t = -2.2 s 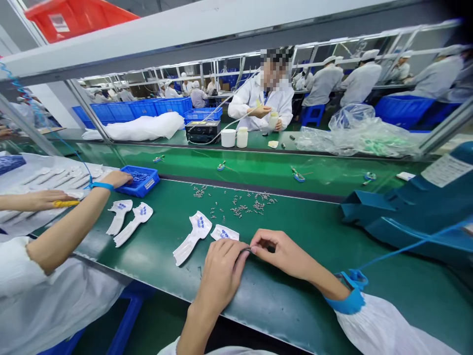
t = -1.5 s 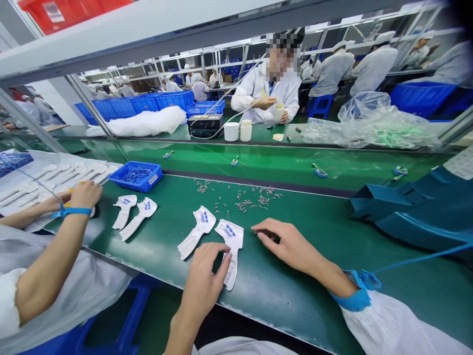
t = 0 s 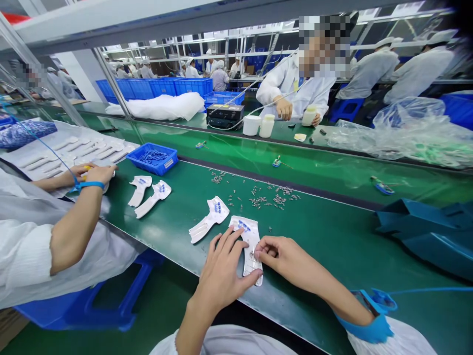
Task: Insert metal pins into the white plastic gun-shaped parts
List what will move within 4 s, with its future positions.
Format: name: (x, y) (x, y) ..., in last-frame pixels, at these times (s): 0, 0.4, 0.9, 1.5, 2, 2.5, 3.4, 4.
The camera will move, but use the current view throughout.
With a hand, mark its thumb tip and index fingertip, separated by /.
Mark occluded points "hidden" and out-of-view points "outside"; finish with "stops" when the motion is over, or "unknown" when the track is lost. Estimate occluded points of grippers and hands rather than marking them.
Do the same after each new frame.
white plastic gun-shaped part: (249, 245) (248, 244) (249, 243) (252, 235) (292, 155) (346, 167) stops
white plastic gun-shaped part: (211, 219) (211, 219) (211, 219) (211, 219) (209, 218) (223, 229) (247, 235) (247, 235)
left hand: (257, 272)/(250, 250) (258, 273)/(250, 249) (258, 271)/(251, 248) (253, 264)/(250, 243) (197, 238)/(198, 227) (222, 265)/(227, 251) (264, 262)/(268, 256) (262, 262)/(264, 266)
right hand: (255, 252)/(257, 260) (256, 252)/(258, 259) (253, 251)/(260, 244) (249, 247)/(251, 247) (282, 169)/(278, 173) (305, 200)/(302, 201) (268, 251)/(258, 248) (262, 256)/(260, 262)

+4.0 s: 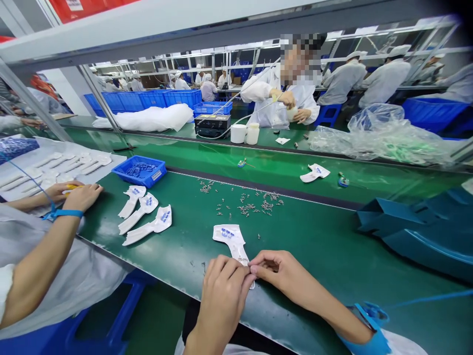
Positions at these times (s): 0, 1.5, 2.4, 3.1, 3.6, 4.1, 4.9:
small metal pin: (248, 265) (239, 259) hidden hidden hidden hidden hidden
small metal pin: hidden hidden hidden (252, 247) (248, 257) (242, 261) hidden
left hand: (250, 275)/(252, 278) (250, 287)/(236, 251) (249, 285)/(236, 250) (251, 285)/(237, 251) (251, 285)/(237, 251) (250, 285)/(236, 251) (248, 282)/(236, 249)
right hand: (249, 268)/(248, 274) (240, 256)/(242, 256) (260, 240)/(260, 242) (258, 253)/(249, 245) (249, 255)/(251, 260) (242, 256)/(250, 264) (243, 244)/(243, 248)

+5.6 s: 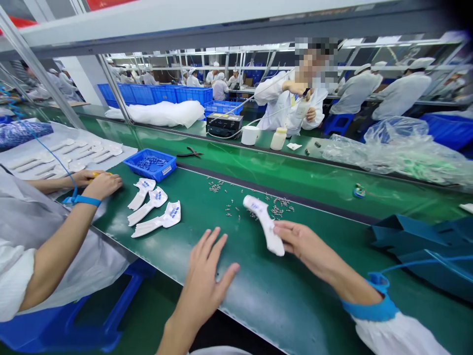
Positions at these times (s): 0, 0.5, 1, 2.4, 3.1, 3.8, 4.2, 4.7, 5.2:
white plastic gun-shaped part: (265, 223) (396, 203) stops
white plastic gun-shaped part: (161, 221) (165, 223) (240, 261) (255, 289) (255, 289) (250, 266) stops
small metal pin: hidden hidden hidden (279, 234) (280, 243) (251, 276) (250, 281) (250, 278) hidden
left hand: (230, 264)/(225, 236) (171, 243)/(167, 231) (246, 292)/(251, 276) (272, 245)/(276, 239) (277, 245)/(279, 247) (257, 297)/(251, 260) (257, 298)/(251, 261) (257, 298)/(252, 262) (255, 293)/(250, 261)
right hand: (271, 226)/(268, 228) (296, 210)/(292, 207) (306, 219)/(301, 214) (282, 239)/(279, 232) (282, 241)/(279, 246) (255, 275)/(257, 283) (254, 278)/(259, 286) (253, 276)/(258, 274) (281, 222)/(278, 221)

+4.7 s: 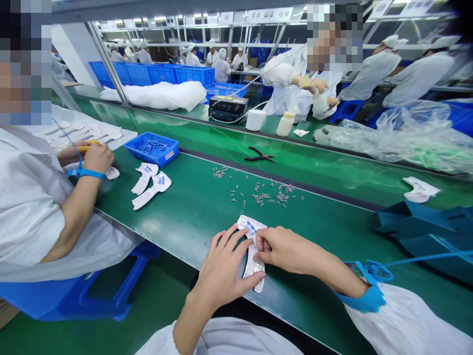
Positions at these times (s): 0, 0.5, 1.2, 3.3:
white plastic gun-shaped part: (253, 248) (257, 247) (255, 248) (290, 156)
small metal pin: hidden (283, 204) (259, 257) hidden
left hand: (262, 277)/(257, 244) (260, 273)/(255, 244) (262, 275)/(257, 242) (242, 250)/(240, 227)
right hand: (258, 257)/(263, 255) (285, 207)/(282, 206) (268, 258)/(273, 266) (296, 167)/(289, 167)

